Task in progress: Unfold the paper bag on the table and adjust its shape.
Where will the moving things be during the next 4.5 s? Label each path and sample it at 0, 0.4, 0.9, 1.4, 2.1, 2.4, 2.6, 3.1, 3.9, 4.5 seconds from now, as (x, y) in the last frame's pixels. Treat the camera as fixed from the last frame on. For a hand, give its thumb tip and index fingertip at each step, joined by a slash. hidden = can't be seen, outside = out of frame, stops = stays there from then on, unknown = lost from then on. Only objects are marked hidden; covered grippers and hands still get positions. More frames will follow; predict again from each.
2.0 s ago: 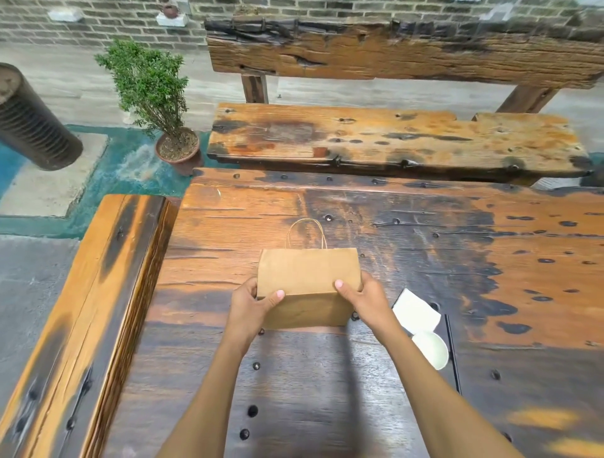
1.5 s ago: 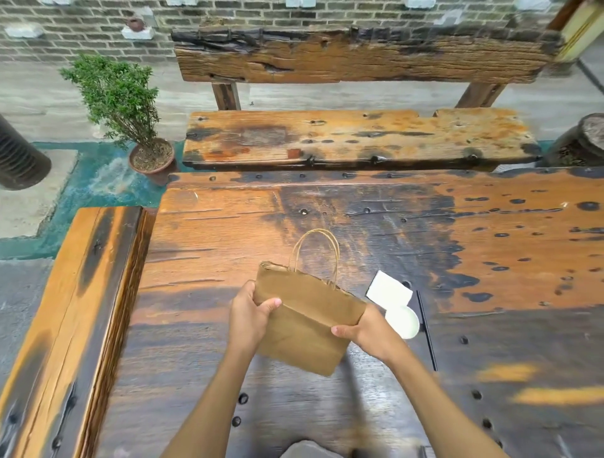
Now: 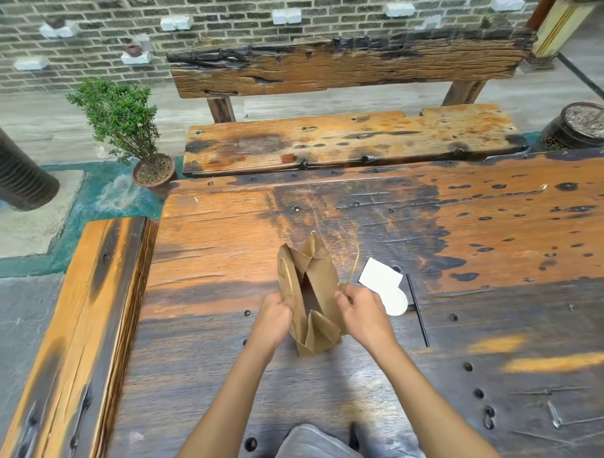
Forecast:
brown paper bag: (311, 297) (313, 293) (318, 294) (332, 285) (340, 287) (337, 280) (331, 287) (313, 288) (327, 286) (311, 277)
left hand: (290, 298)/(303, 303) (267, 294)/(272, 285) (275, 285)/(289, 268) (309, 252)/(300, 257) (301, 267)/(313, 249) (296, 283)/(300, 238) (280, 290)/(294, 243) (278, 277)/(276, 258) (273, 289)/(289, 256) (257, 300)/(271, 254)
right hand: (339, 292)/(347, 312) (368, 292)/(364, 303) (368, 284)/(368, 298) (364, 276)/(356, 281) (363, 271)/(370, 253) (372, 294)/(377, 260) (377, 300)/(375, 282) (346, 324)/(355, 317) (376, 291)/(372, 277) (367, 285)/(368, 248)

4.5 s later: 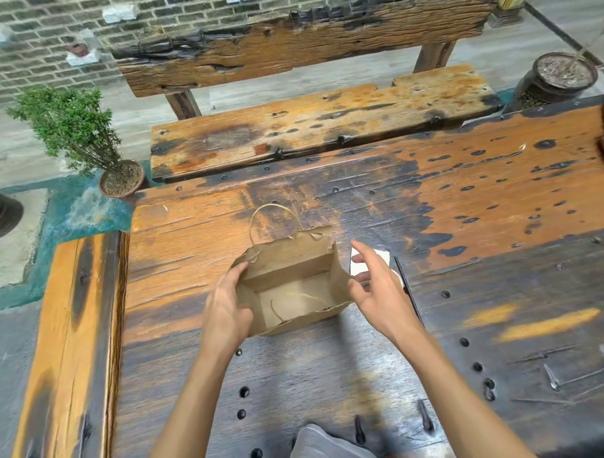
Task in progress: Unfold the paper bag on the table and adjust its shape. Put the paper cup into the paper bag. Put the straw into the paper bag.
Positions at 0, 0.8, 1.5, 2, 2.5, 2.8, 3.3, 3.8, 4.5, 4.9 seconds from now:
brown paper bag: (292, 281) (297, 282) (297, 283) (297, 287) (299, 286) (299, 289) (297, 293) (298, 280) stops
white and blue paper cup: (394, 280) (381, 283) (343, 217) (290, 264) (301, 291) (305, 296) (299, 298) (305, 297) stops
black straw: (409, 291) (409, 291) (409, 291) (409, 291) (409, 291) (409, 291) (409, 291) (409, 291) (409, 291) (405, 264)
left hand: (237, 315)/(246, 262) (253, 306)/(252, 256) (252, 307)/(252, 253) (245, 308)/(245, 255) (250, 310)/(252, 254) (256, 314)/(255, 258) (254, 315)/(253, 257) (256, 311)/(254, 253) (260, 307)/(257, 254) (266, 309)/(260, 257)
right hand: (352, 282)/(349, 243) (370, 299)/(377, 262) (347, 229)/(360, 181) (292, 271)/(301, 248) (295, 300)/(298, 277) (292, 305)/(309, 281) (290, 320)/(298, 286) (300, 268)/(299, 264) (419, 289)/(415, 290) (404, 289)/(406, 283)

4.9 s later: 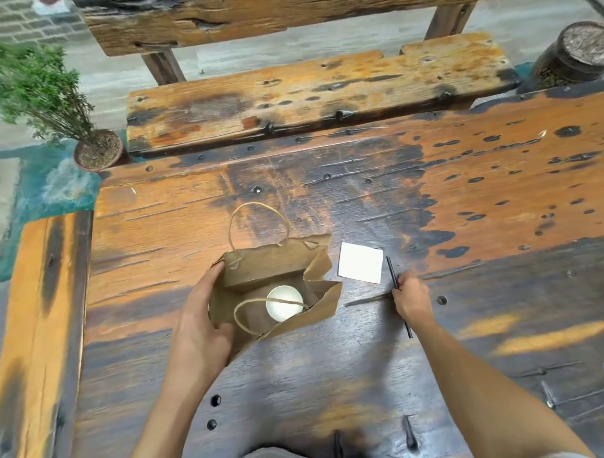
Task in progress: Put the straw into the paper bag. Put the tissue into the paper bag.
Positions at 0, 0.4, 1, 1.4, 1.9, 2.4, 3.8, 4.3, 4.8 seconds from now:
black straw: (399, 297) (394, 269) (228, 259) (256, 311) (268, 309) (272, 304) (280, 295) stops
white folded tissue: (361, 263) (361, 263) (361, 263) (361, 263) (361, 263) (361, 263) (359, 262) (360, 254) (325, 208)
left hand: (232, 327)/(225, 266) (232, 326)/(222, 264) (223, 332)/(222, 265) (221, 334)/(219, 266) (219, 336)/(215, 266) (219, 332)/(215, 265) (224, 323)/(220, 260) stops
right hand: (397, 293)/(399, 286) (396, 265)/(392, 261) (276, 230)/(273, 226) (276, 288)/(282, 299) (294, 281)/(293, 285) (291, 284)/(291, 289) (373, 263)/(379, 272) (366, 266)/(379, 263) (355, 208)/(342, 191)

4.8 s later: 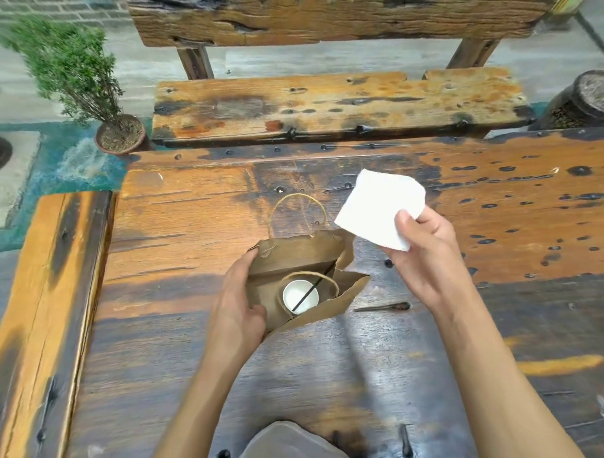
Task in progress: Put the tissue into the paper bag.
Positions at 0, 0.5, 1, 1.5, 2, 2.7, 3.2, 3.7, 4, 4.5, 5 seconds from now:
brown paper bag: (302, 282) (299, 285) (309, 295) (309, 297) (308, 301) (310, 295) (310, 295) (311, 294) (310, 293) (308, 294) (302, 286)
white and blue paper cup: (300, 297) (300, 297) (300, 297) (300, 297) (300, 297) (300, 302) (300, 305) (291, 298) (286, 296) (275, 301) (275, 301)
white folded tissue: (380, 209) (281, 313) (261, 302) (268, 289) (247, 283) (263, 299) (260, 287) (260, 287) (260, 287) (259, 292) (259, 296)
right hand: (393, 215)/(380, 198) (304, 292)/(299, 286) (287, 291)/(292, 283) (289, 296)/(293, 291) (260, 306)/(255, 306) (295, 306)/(285, 296) (320, 304)/(310, 287) (312, 301)/(305, 288) (306, 302)/(300, 290) (278, 307)/(273, 308) (263, 283)/(266, 287)

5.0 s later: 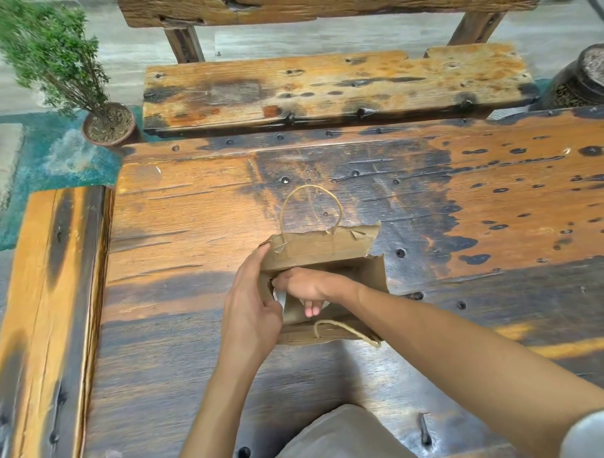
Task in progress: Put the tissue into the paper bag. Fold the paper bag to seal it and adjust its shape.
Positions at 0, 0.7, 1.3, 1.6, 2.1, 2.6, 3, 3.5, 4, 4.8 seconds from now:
brown paper bag: (323, 285) (329, 283) (324, 284) (320, 281) (313, 278) (320, 287) (324, 288) stops
white folded tissue: (280, 298) (285, 291) (285, 311) (279, 303) (279, 303) (279, 303) hidden hidden hidden hidden
left hand: (269, 308)/(271, 242) (272, 306)/(275, 243) (267, 302)/(265, 244) (266, 307)/(266, 245) (270, 302)/(269, 245) (266, 297)/(264, 243) (269, 277)/(257, 251) (288, 274)/(260, 239) (283, 308)/(276, 313) (274, 288)/(275, 303)
right hand: (277, 280)/(278, 284) (273, 278)/(285, 295) (264, 280)/(269, 295) (272, 270)/(270, 280) (302, 266)/(290, 263) (393, 290)/(395, 245) (378, 270)/(378, 271) (380, 270)/(383, 241) (371, 273)/(374, 251) (376, 268)/(371, 276)

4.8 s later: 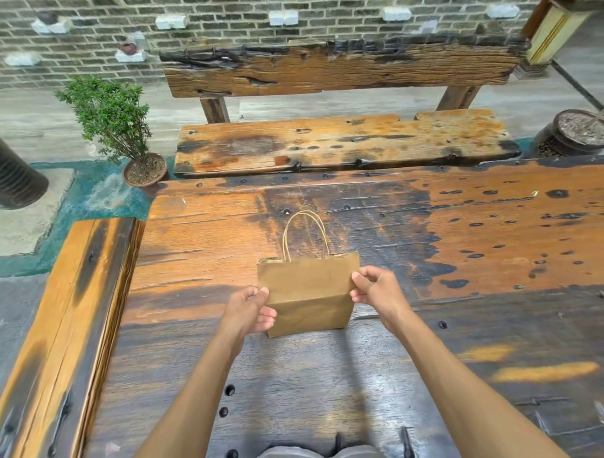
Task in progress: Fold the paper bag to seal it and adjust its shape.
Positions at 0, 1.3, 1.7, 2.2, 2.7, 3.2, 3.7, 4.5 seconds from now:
brown paper bag: (309, 294) (307, 293) (311, 309) (308, 309) (304, 309) (288, 332) (342, 360) outside
left hand: (267, 288)/(267, 300) (319, 331)/(297, 300) (283, 323)/(290, 310) (270, 311)/(272, 304) (261, 298)/(257, 293) (227, 311)/(217, 307) (280, 323)/(274, 316) outside
right hand: (353, 276)/(349, 282) (317, 324)/(316, 327) (341, 287)/(346, 274) (346, 295)/(344, 290) (348, 292)/(350, 295) (345, 300)/(343, 298) (419, 339)/(416, 336) outside

